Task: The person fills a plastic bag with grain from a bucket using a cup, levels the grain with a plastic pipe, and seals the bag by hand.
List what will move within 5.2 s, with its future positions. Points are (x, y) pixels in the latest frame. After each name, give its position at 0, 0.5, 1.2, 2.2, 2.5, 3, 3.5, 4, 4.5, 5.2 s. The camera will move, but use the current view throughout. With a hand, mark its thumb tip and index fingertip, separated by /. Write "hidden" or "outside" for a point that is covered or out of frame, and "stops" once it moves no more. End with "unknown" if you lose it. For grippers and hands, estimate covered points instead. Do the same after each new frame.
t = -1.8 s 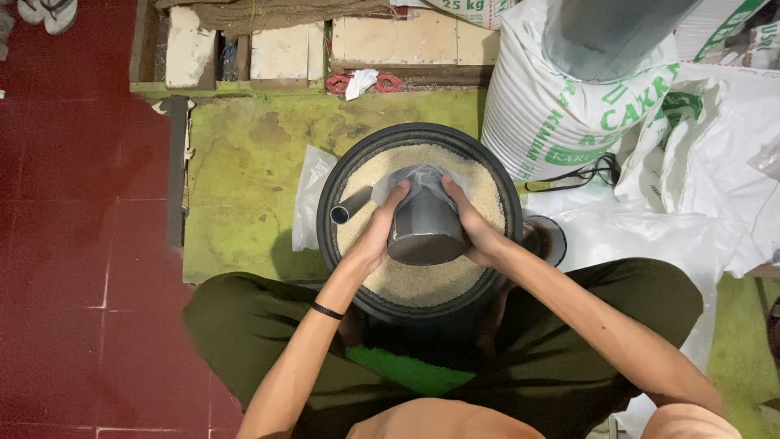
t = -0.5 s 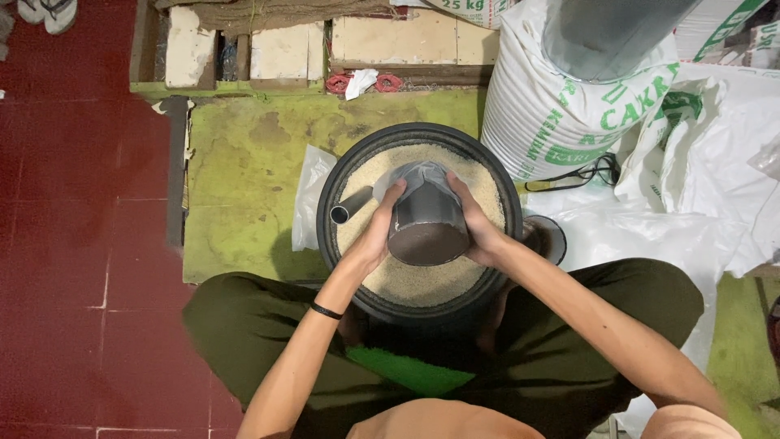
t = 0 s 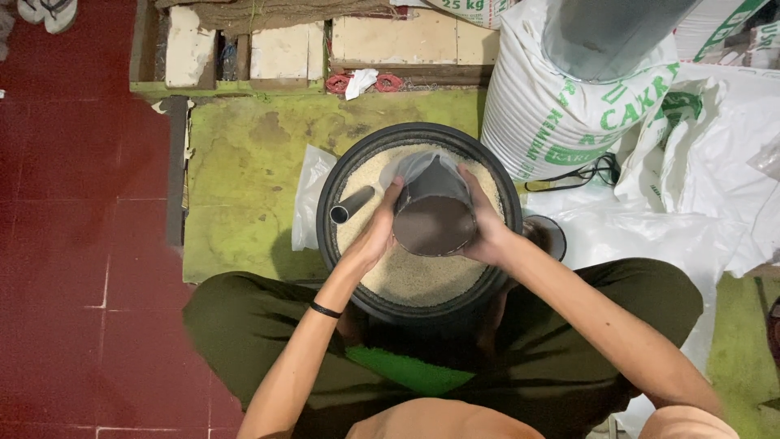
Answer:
dark metal measuring cup: (434, 211) (446, 205) (473, 212) (445, 169) (466, 165) (474, 164) (474, 157) (463, 172) (485, 152) (676, 138)
clear plastic bag for grain: (417, 166) (417, 165) (400, 185) (407, 217) (411, 202) (419, 208) (420, 205) (406, 190) (423, 200) (448, 186)
left hand: (405, 159)/(406, 174) (399, 182)/(412, 204) (378, 169)/(379, 209) (395, 182)/(396, 219) (397, 179)/(395, 216) (422, 192)/(412, 220) (406, 190)/(408, 220) (397, 184)/(407, 215) (398, 183)/(400, 212) (395, 180)/(391, 212)
right hand: (461, 161)/(428, 199) (464, 162)/(443, 183) (502, 182)/(471, 195) (418, 218)/(488, 125) (438, 208)/(519, 110) (459, 194)/(517, 108) (455, 194)/(524, 111) (443, 224)/(521, 137) (506, 139)/(497, 127) (707, 153)/(720, 162)

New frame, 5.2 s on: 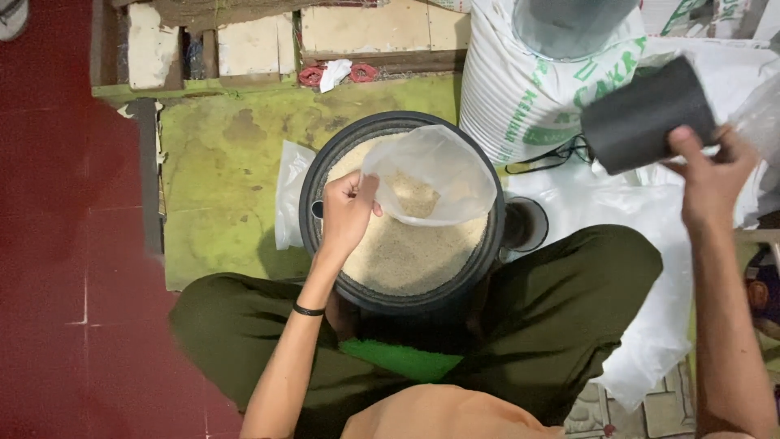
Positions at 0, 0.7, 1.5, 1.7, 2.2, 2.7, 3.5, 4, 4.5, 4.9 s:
dark metal measuring cup: (647, 116) (559, 175) (579, 195) stops
clear plastic bag for grain: (428, 178) (423, 192) (432, 183) (431, 174) (435, 162) (433, 165) (433, 158) (438, 173) (418, 147) (421, 147)
left hand: (374, 176)/(372, 209) (368, 200)/(360, 165) (385, 207)/(371, 166) (375, 193)/(369, 170) (358, 146)/(380, 128) (355, 146)/(379, 148) (350, 139)/(370, 119) (395, 196)/(400, 179) (366, 159)/(368, 173) (369, 151)/(372, 176)
right hand: (677, 129)/(690, 136) (542, 191)/(559, 187) (481, 176)/(482, 175) (492, 170)/(476, 171) (524, 126)/(503, 98) (514, 134)/(493, 114) (485, 167)/(482, 174) (469, 177)/(464, 152) (472, 147)/(476, 168) (467, 142)/(471, 143)

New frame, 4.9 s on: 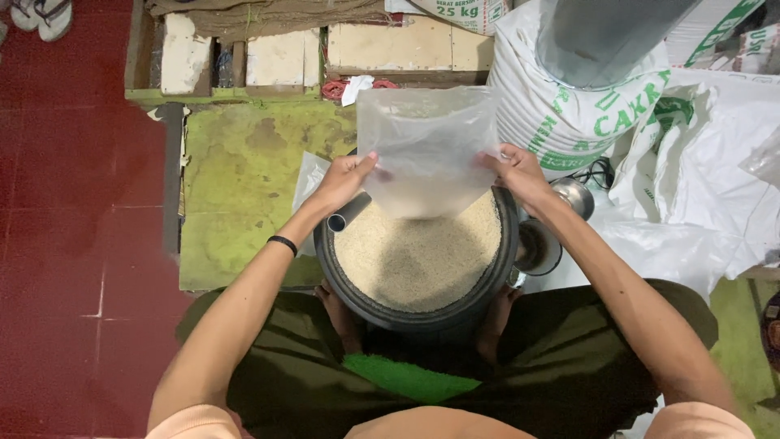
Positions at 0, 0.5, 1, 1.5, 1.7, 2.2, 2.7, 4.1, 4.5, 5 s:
clear plastic bag for grain: (427, 154) (430, 159) (430, 164) (433, 164) (429, 161) (428, 156) (432, 157) (430, 162) (429, 176) (417, 194)
left hand: (376, 155)/(377, 180) (375, 163)/(382, 96) (375, 137)/(363, 137) (392, 198)/(392, 180) (388, 162)/(392, 176) (371, 160)/(365, 180) (368, 107)/(367, 114) (376, 170)/(371, 181) (412, 177)/(385, 133) (400, 218)/(405, 194)
right hand: (472, 151)/(476, 153) (491, 145)/(492, 101) (505, 134)/(522, 141) (471, 191)/(474, 174) (464, 151)/(486, 184) (491, 150)/(493, 169) (502, 118)/(497, 127) (474, 160)/(480, 180) (457, 160)/(462, 132) (446, 217)/(430, 186)

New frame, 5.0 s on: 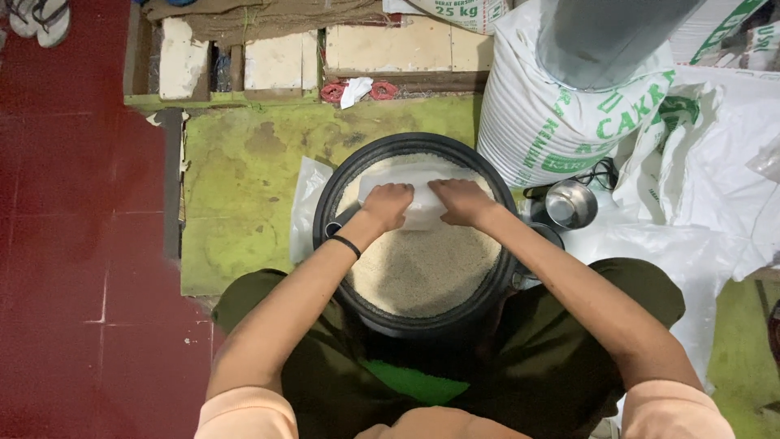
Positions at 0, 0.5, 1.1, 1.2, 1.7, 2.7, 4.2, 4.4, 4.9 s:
clear plastic bag for grain: (417, 195) (417, 194) (413, 188) (425, 191) (440, 177) (415, 153) (209, 150) (208, 184) (283, 200)
left hand: (400, 219)/(405, 195) (400, 214)/(401, 210) (415, 183)/(421, 182) (415, 177)/(420, 180) (399, 179)/(406, 179) (390, 135)/(403, 131) (182, 140)/(186, 140) (193, 188)/(192, 184) (284, 210)/(287, 207)
right hand: (446, 219)/(430, 187) (444, 215)/(435, 193) (442, 184)/(439, 187) (441, 186)/(436, 180) (503, 130)/(472, 150) (445, 113)/(386, 125) (461, 171)/(443, 191) (475, 167)/(452, 188) (512, 120)/(476, 146)

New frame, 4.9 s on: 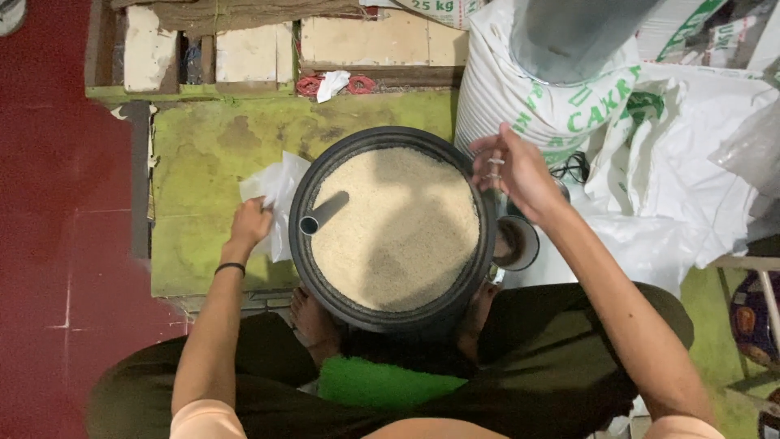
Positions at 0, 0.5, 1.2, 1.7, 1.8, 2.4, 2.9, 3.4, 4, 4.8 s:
dark metal measuring cup: (558, 195) (558, 195) (570, 196) (477, 169) (441, 161) (411, 156) (424, 184) (403, 153) (399, 174) (376, 184)
left hand: (272, 211)/(274, 208) (297, 265)/(306, 266) (418, 248)/(402, 223) (400, 183)/(390, 170) (393, 173)/(384, 158) (389, 172)/(389, 173) (398, 202)/(393, 200) (386, 182)/(380, 172) (394, 217)/(386, 211) (379, 225)/(368, 220)
right hand: (507, 123)/(471, 148) (611, 94)/(580, 110) (576, 207)/(581, 202) (484, 178)/(502, 158) (445, 175)/(464, 155) (405, 172)/(427, 173) (421, 190)/(435, 187) (397, 172)/(412, 170) (395, 186)/(417, 189) (509, 205)/(535, 183)

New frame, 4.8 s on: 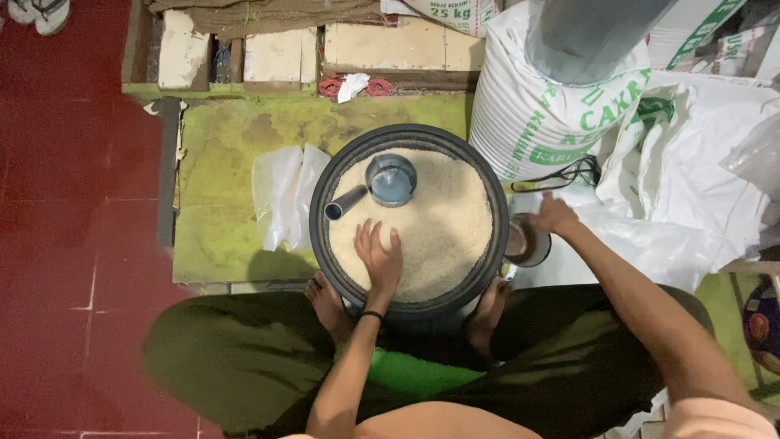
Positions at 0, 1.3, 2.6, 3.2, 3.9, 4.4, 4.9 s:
green and white patterned mug: (526, 240) (454, 219) (452, 200) (452, 201) (448, 203) (443, 213) (439, 224)
left hand: (393, 229)/(381, 224) (408, 253)/(387, 229) (390, 244)/(381, 231) (389, 243)/(384, 231) (384, 243)/(384, 233) (371, 243)/(375, 232) (377, 245)/(380, 233)
right hand: (519, 215)/(545, 193) (464, 238)/(465, 196) (452, 243)/(456, 175) (452, 238)/(457, 176) (449, 243)/(452, 175) (438, 251)/(451, 187) (424, 260)/(449, 196)

